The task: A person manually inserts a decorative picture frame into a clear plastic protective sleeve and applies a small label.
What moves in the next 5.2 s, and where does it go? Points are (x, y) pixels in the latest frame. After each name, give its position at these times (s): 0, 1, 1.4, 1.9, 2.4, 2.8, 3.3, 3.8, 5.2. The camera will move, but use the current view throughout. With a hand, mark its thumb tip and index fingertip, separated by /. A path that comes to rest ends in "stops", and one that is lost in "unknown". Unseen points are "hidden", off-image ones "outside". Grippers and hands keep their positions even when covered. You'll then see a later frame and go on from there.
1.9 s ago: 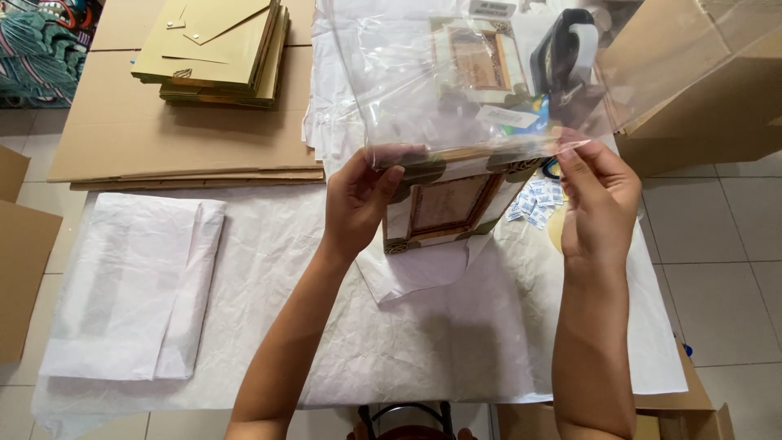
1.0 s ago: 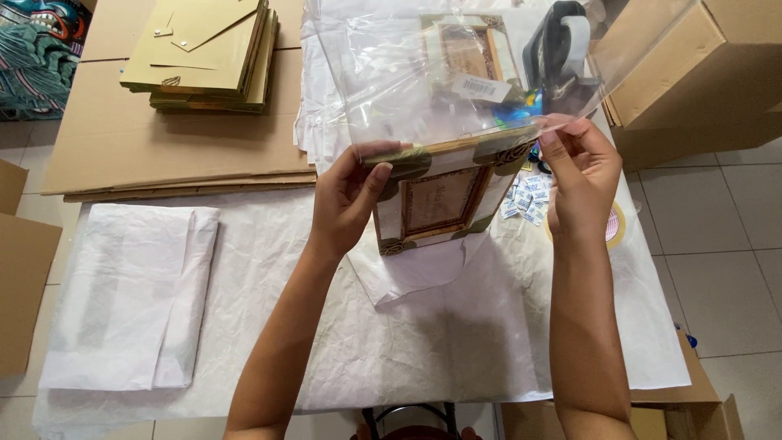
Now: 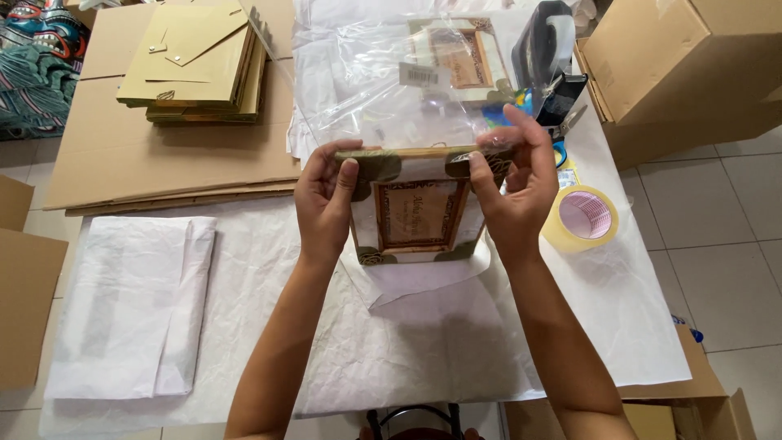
clear plastic sleeve with barcode label: (403, 79) (401, 81) (406, 87) (408, 88) (408, 86) (410, 87) (410, 89) (415, 88) (419, 91)
left hand: (352, 163)/(357, 143) (350, 170)/(355, 150) (357, 180)/(361, 157) (353, 178)/(358, 156) (354, 179)/(359, 158) (355, 180)/(360, 157) (356, 184)/(361, 157) (357, 191)/(363, 165) (354, 192)/(359, 167)
right hand: (477, 155)/(514, 111) (502, 137)/(507, 135) (516, 147)/(516, 147) (519, 157)/(513, 159) (535, 154)/(518, 140) (515, 145)/(514, 142) (520, 144)/(517, 139) (527, 149)/(523, 149) (519, 158)/(532, 155)

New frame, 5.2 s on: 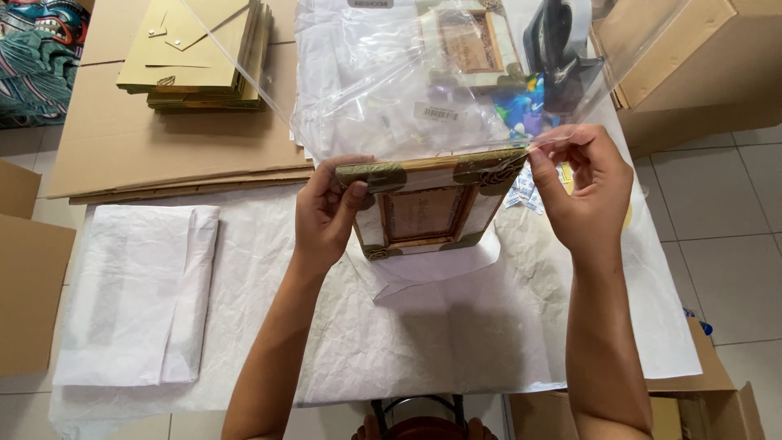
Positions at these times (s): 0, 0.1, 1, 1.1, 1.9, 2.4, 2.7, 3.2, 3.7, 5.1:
right hand: (533, 148)/(548, 146) (532, 149)/(547, 145) (541, 158)/(545, 146) (548, 160)/(554, 144) (525, 136)/(535, 134) (526, 142)/(533, 136) (533, 143)/(541, 136) (533, 145)/(540, 142) (524, 152)/(541, 131) (523, 148)/(531, 141)

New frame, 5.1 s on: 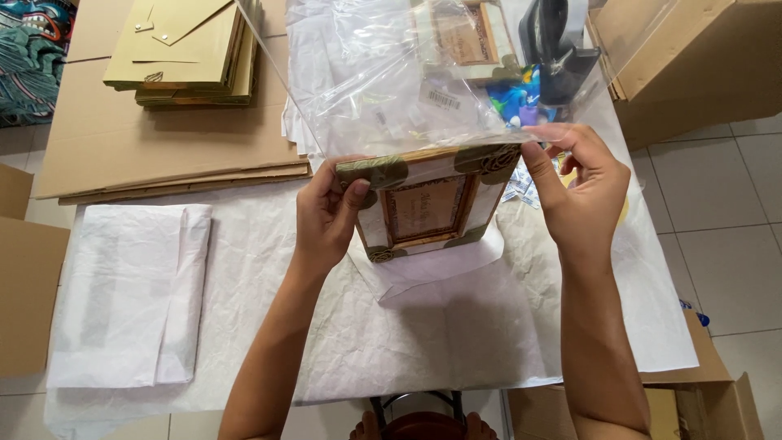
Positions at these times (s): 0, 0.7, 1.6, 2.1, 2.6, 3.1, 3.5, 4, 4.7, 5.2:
green and white decorative picture frame: (428, 204) (429, 202) (438, 203) (428, 203) (419, 208) (432, 204) (424, 200) (419, 181) (412, 175) (417, 180)
clear plastic sleeve with barcode label: (428, 73) (413, 78) (425, 73) (438, 74) (427, 81) (441, 77) (425, 71) (414, 66) (415, 75) (429, 84)
left hand: (362, 182)/(366, 160) (361, 185)/(366, 171) (493, 216)/(495, 188) (515, 236)/(495, 187) (470, 230)/(451, 182) (487, 242)/(467, 189) (344, 155)/(335, 127) (348, 160)/(346, 142) (354, 170)/(350, 152) (355, 171)/(355, 162)
right hand: (522, 140)/(530, 132) (518, 140)/(516, 133) (528, 151)/(534, 149) (500, 182)/(518, 150) (462, 182)/(476, 159) (481, 158)/(498, 135) (512, 153)/(517, 136) (504, 140)/(505, 122) (502, 143)/(498, 113) (484, 160)/(486, 144)

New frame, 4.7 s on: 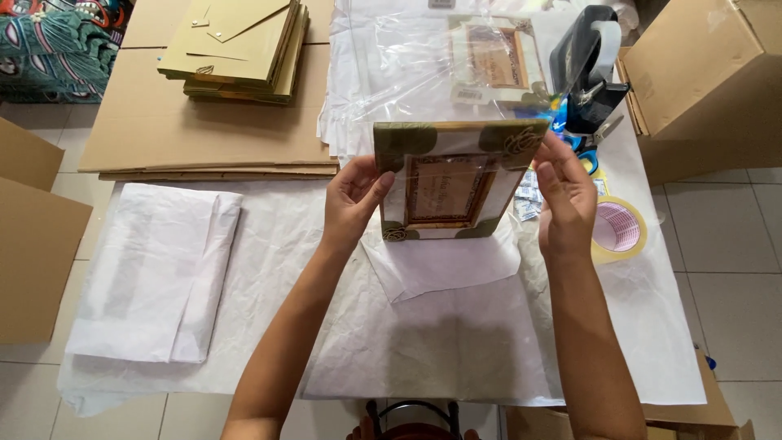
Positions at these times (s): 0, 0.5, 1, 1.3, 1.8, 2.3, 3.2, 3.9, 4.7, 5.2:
green and white decorative picture frame: (450, 186) (453, 191) (456, 196) (453, 184) (454, 189) (457, 190) (457, 195) (432, 165) (431, 170) (458, 131)
clear plastic sleeve with barcode label: (464, 92) (475, 102) (473, 131) (465, 133) (467, 142) (467, 146) (461, 155) (431, 131) (430, 139) (452, 116)
left hand: (394, 175)/(391, 158) (394, 177)/(395, 167) (393, 212)/(391, 202) (393, 205)/(389, 176) (389, 205)/(390, 189) (389, 191)/(388, 175) (387, 204)/(385, 186) (380, 163)/(380, 167) (410, 240)/(389, 175) (428, 224)/(413, 172)
right hand: (543, 163)/(539, 136) (519, 179)/(522, 164) (502, 213)/(504, 201) (522, 196)/(528, 169) (516, 199)/(525, 182) (523, 193)/(526, 179) (515, 204)/(522, 193) (463, 234)/(497, 146) (453, 240)/(469, 193) (472, 209)/(504, 165)

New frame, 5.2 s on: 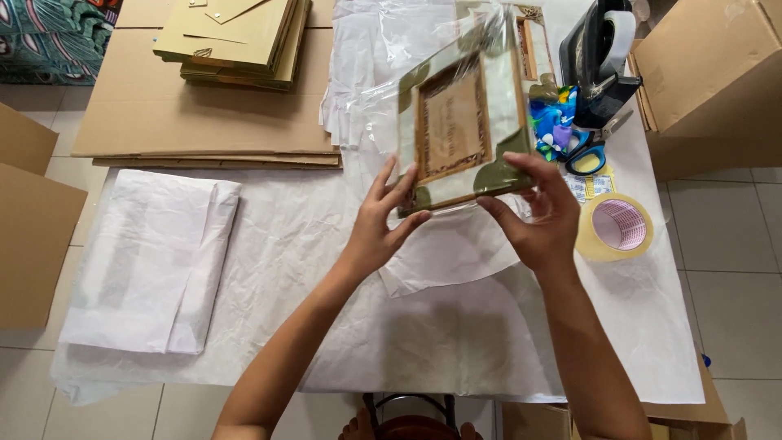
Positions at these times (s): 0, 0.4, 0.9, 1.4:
green and white decorative picture frame: (462, 120) (428, 143) (422, 147) (421, 151)
clear plastic sleeve with barcode label: (457, 104) (436, 120) (430, 121) (431, 126)
left hand: (428, 215)/(414, 161) (380, 165)/(430, 166) (383, 175)/(399, 179) (402, 220)/(403, 189)
right hand: (474, 201)/(509, 156) (422, 206)/(395, 201) (413, 214)/(402, 203) (423, 213)/(414, 210)

